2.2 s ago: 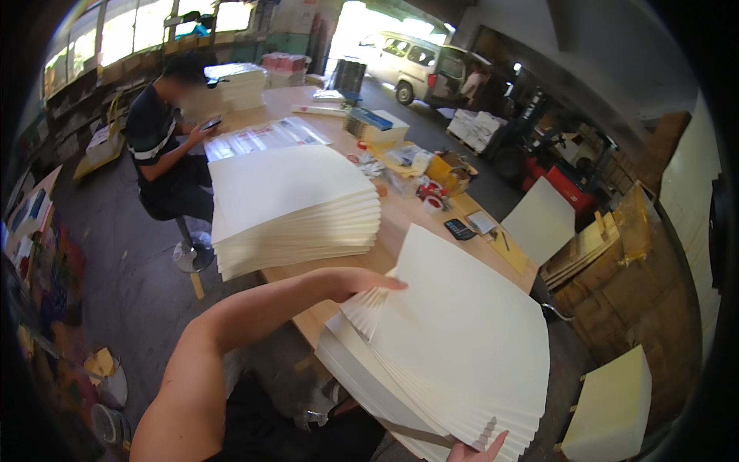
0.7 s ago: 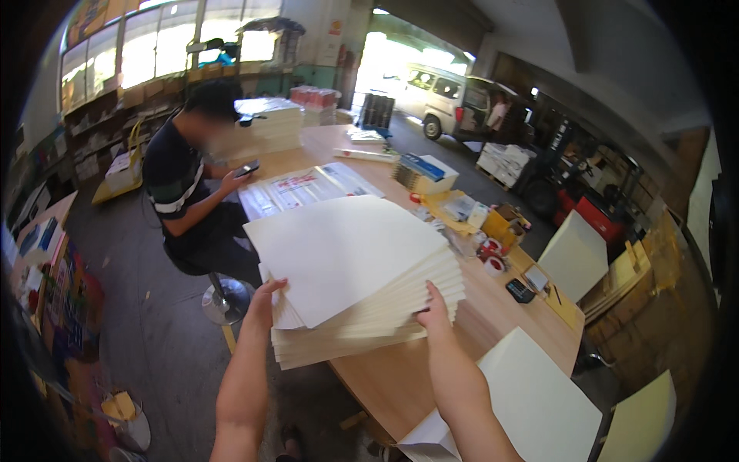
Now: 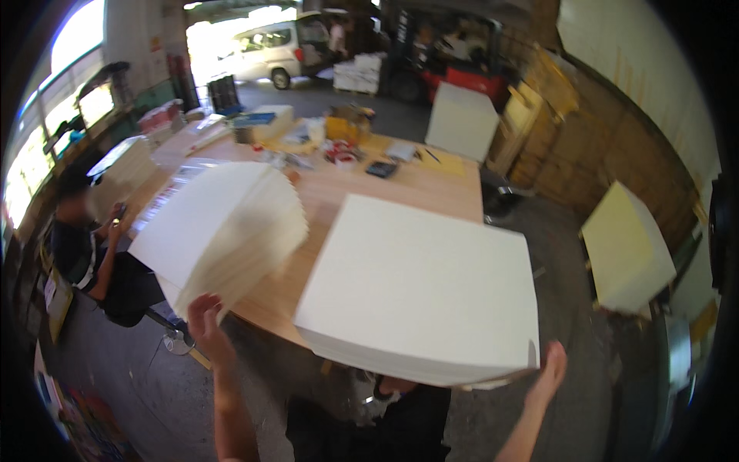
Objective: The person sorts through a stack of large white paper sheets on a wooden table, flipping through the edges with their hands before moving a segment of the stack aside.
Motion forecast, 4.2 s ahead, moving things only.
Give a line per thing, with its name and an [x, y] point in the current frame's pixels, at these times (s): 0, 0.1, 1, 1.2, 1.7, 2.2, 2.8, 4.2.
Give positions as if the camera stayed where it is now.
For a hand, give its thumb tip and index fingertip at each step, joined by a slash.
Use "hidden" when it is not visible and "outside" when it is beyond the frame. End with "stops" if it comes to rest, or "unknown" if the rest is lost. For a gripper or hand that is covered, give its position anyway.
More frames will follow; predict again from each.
left hand: [210, 307]/[206, 296] [280, 301]/[281, 289] [486, 328]/[491, 325] [488, 330]/[494, 328] [486, 361]/[502, 333] [487, 358]/[499, 337] [488, 360]/[504, 336] [492, 352]/[515, 324]
right hand: [554, 350]/[555, 342] [537, 348]/[532, 338] [533, 343]/[538, 358] [537, 326]/[537, 345] [549, 320]/[545, 341] [550, 317]/[542, 339] [550, 319]/[542, 342] [498, 365]/[502, 352]

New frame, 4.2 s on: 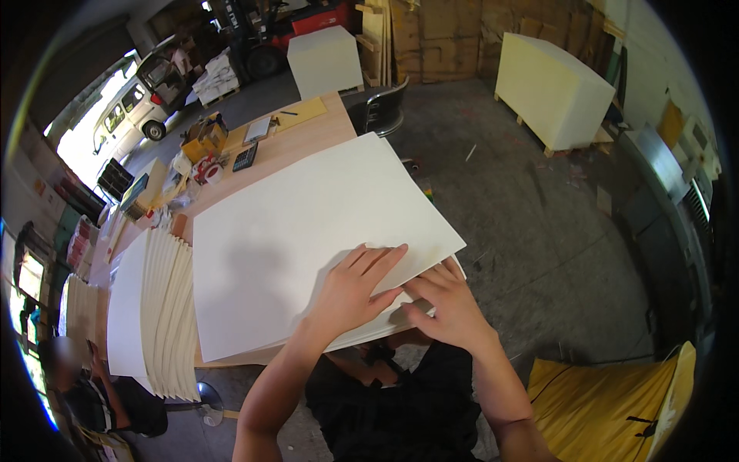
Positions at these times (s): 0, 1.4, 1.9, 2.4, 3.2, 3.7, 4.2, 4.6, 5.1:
left hand: [397, 292]/[403, 249] [388, 280]/[402, 262] [396, 291]/[399, 265] [399, 302]/[402, 269] [398, 301]/[403, 269] [399, 299]/[419, 267] [399, 287]/[413, 253] [394, 287]/[410, 264] [397, 304]/[409, 266]
right hand: [415, 303]/[412, 286] [436, 234]/[449, 264] [445, 232]/[453, 264] [448, 229]/[453, 259] [453, 235]/[460, 261] [415, 310]/[407, 288] [456, 274]/[475, 279] [443, 241]/[457, 265] [448, 234]/[455, 262]

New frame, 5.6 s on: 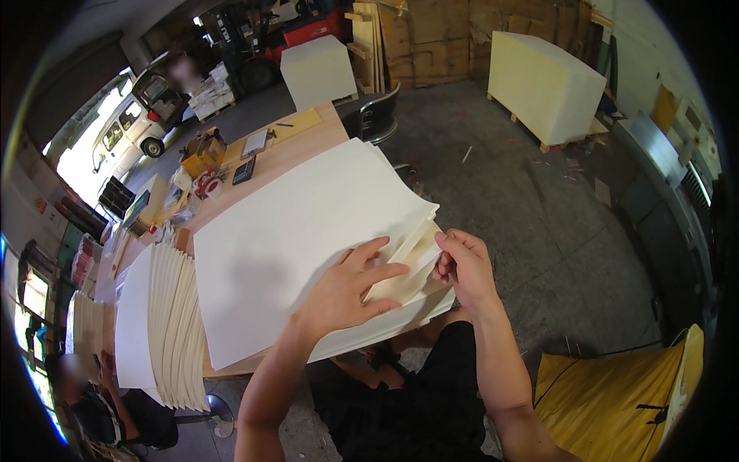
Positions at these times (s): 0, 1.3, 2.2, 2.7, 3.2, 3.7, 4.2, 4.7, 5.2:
left hand: [394, 301]/[407, 270] [384, 286]/[403, 268] [398, 301]/[419, 272] [397, 286]/[407, 246] [397, 290]/[409, 261] [399, 301]/[410, 262] [394, 288]/[413, 266] [397, 300]/[410, 266] [402, 300]/[414, 267]
right hand: [439, 232]/[448, 259] [438, 238]/[448, 264] [419, 310]/[409, 290] [450, 276]/[468, 281] [440, 239]/[450, 264] [449, 233]/[451, 262] [439, 239]/[445, 262] [445, 238]/[447, 266] [446, 237]/[448, 261]

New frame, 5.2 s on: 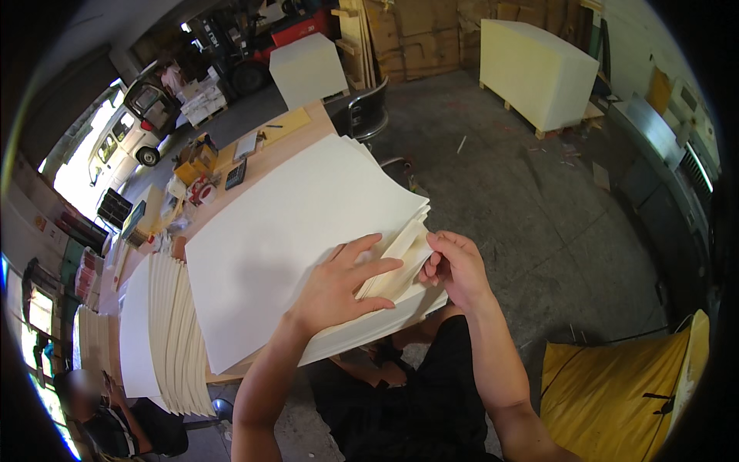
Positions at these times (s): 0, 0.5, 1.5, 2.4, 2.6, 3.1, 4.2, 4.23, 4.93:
left hand: [390, 300]/[400, 266] [381, 293]/[395, 266] [391, 291]/[406, 251] [388, 293]/[400, 263] [391, 303]/[401, 265] [377, 281]/[397, 264] [386, 301]/[395, 270] stops
right hand: [433, 233]/[436, 258] [431, 235]/[438, 259] [407, 302]/[401, 282] [427, 237]/[437, 262] [428, 236]/[437, 261] [426, 236]/[436, 261] [431, 234]/[437, 259] [432, 234]/[438, 260] [449, 251]/[453, 263]

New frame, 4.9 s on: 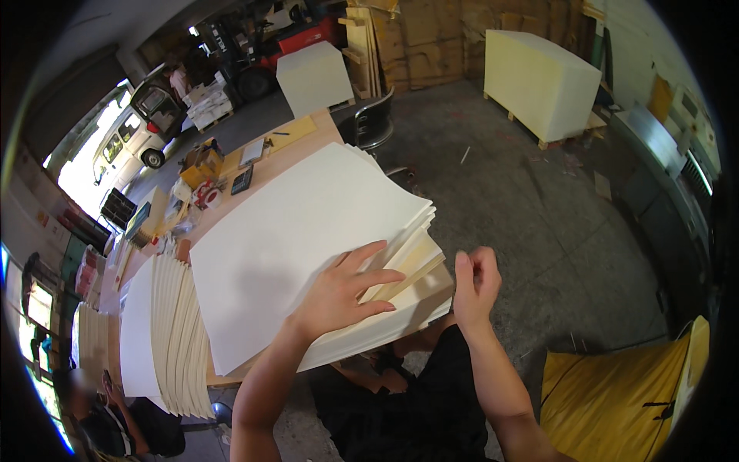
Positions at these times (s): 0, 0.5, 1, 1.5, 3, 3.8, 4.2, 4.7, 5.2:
left hand: [390, 309]/[399, 279] [395, 300]/[411, 261] [398, 294]/[401, 255] [394, 291]/[395, 252] [387, 293]/[385, 246] [388, 309]/[396, 273] [383, 304]/[397, 273] stops
right hand: [450, 259]/[454, 271] [418, 308]/[405, 291] [475, 401]/[475, 405] [448, 409]/[446, 415] [436, 280]/[456, 289] [432, 238]/[442, 261] [436, 239]/[442, 265] [427, 244]/[438, 265] [436, 243]/[443, 267]

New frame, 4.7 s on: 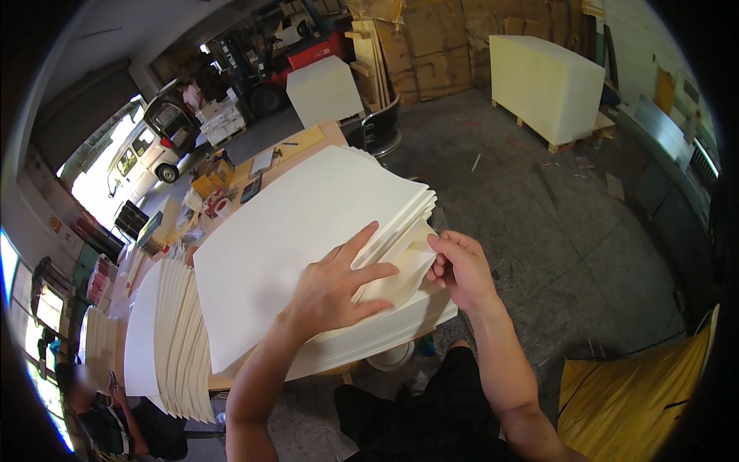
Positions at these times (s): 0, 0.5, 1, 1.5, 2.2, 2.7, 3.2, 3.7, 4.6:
left hand: [383, 298]/[394, 273] [381, 297]/[395, 269] [390, 309]/[397, 274] [379, 289]/[398, 271] [388, 307]/[402, 272] [392, 291]/[400, 254] [390, 281]/[389, 233] [384, 277]/[405, 259] [379, 288]/[403, 261]
right hand: [431, 235]/[444, 258] [440, 232]/[449, 260] [433, 234]/[448, 257] [433, 236]/[444, 261] [415, 298]/[420, 284] [413, 303]/[408, 287] [426, 257]/[446, 270] [437, 239]/[445, 266] [427, 250]/[442, 273]

